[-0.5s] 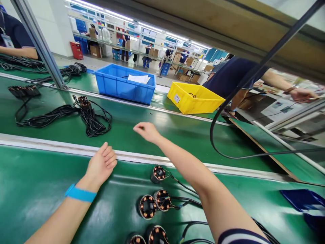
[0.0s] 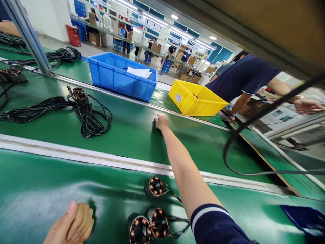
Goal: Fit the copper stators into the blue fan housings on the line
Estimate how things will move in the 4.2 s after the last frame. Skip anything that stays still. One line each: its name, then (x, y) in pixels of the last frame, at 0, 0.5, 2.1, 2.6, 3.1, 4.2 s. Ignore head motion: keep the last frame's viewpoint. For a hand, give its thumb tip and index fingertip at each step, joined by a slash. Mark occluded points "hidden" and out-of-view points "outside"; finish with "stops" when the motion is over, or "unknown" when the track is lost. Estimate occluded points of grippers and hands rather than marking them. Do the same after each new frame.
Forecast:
left hand: (77, 201)/(70, 237) (74, 200)/(65, 216) unknown
right hand: (155, 119)/(157, 116) (147, 120)/(146, 120) unknown

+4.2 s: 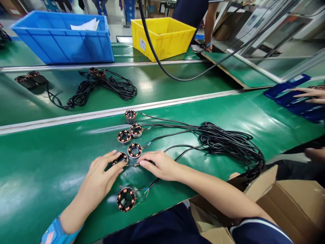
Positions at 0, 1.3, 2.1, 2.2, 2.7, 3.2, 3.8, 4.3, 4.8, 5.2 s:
copper-wound stator: (131, 116) (131, 116) (131, 116) (131, 116) (131, 116) (131, 116) (130, 113) (132, 122) (218, 87) (218, 87)
copper-wound stator: (124, 137) (124, 137) (124, 137) (124, 137) (124, 137) (125, 126) (125, 134) stops
copper-wound stator: (136, 130) (136, 130) (137, 130) (136, 138) (131, 144) (130, 148) stops
copper-wound stator: (135, 151) (133, 156) (131, 163) stops
copper-wound stator: (120, 161) (119, 178) stops
bundle of black cables: (227, 144) (227, 144) (227, 144) (227, 144) (227, 144) (227, 144) (227, 144) (227, 144) (219, 138) (230, 138)
left hand: (118, 168)/(125, 163) (128, 163)/(143, 162) (133, 139)/(136, 133) (134, 142)/(136, 139) (129, 149)/(139, 150) (126, 134)/(130, 130) (131, 121)/(132, 115) (128, 124)/(137, 124) (98, 198)/(72, 164) (142, 210)/(118, 172)
right hand: (141, 161)/(137, 163) (145, 146)/(145, 149) (145, 131)/(144, 139) (146, 133)/(144, 139) (145, 135)/(144, 137) (138, 123)/(137, 127) (145, 107)/(143, 110) (150, 111)/(147, 107) (226, 150)/(224, 127) (238, 149)/(236, 137)

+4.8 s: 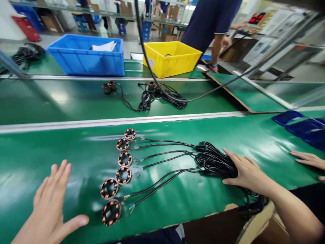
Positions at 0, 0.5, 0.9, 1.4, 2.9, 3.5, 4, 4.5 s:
copper-wound stator: (123, 144) (123, 144) (138, 146) (216, 123) hidden hidden hidden hidden
copper-wound stator: (125, 159) (125, 159) (136, 158) (207, 126) hidden hidden hidden hidden
copper-wound stator: (123, 176) (123, 176) (141, 172) (212, 135) hidden hidden hidden hidden
copper-wound stator: (109, 188) (111, 188) (154, 160) (193, 134) hidden hidden hidden hidden
copper-wound stator: (111, 212) (112, 211) (131, 185) (210, 136) stops
bundle of black cables: (218, 161) (229, 164) (252, 155) (321, 147) (274, 135) hidden hidden hidden
pair of stators with black cables: (154, 86) (154, 86) (154, 86) (154, 86) (154, 86) (154, 86) (154, 86) (92, 171)
pair of stators with black cables: (109, 87) (109, 87) (109, 87) (109, 87) (176, 81) (161, 85) (77, 140) (70, 147)
left hand: (84, 207)/(68, 170) (125, 229)/(107, 183) (144, 191)/(143, 163) (196, 152)/(191, 126) unknown
right hand: (225, 176)/(223, 151) (235, 177)/(235, 163) (260, 169)/(262, 155) (322, 144)/outside (175, 86)/(177, 83) (161, 83)/(161, 83) (73, 143)/(78, 144) (146, 108)/(139, 97)

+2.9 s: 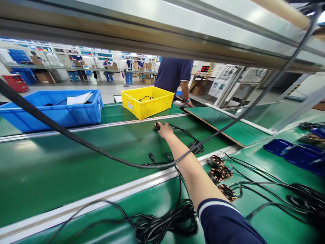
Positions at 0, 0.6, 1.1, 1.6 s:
pair of stators with black cables: (158, 127) (140, 139) outside outside
right hand: (158, 131)/(160, 126) (140, 136)/(140, 134) outside (123, 173)/(114, 157)

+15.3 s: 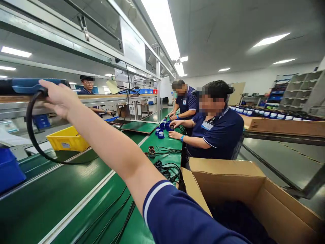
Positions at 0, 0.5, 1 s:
blue heat gun: (33, 86) outside hidden

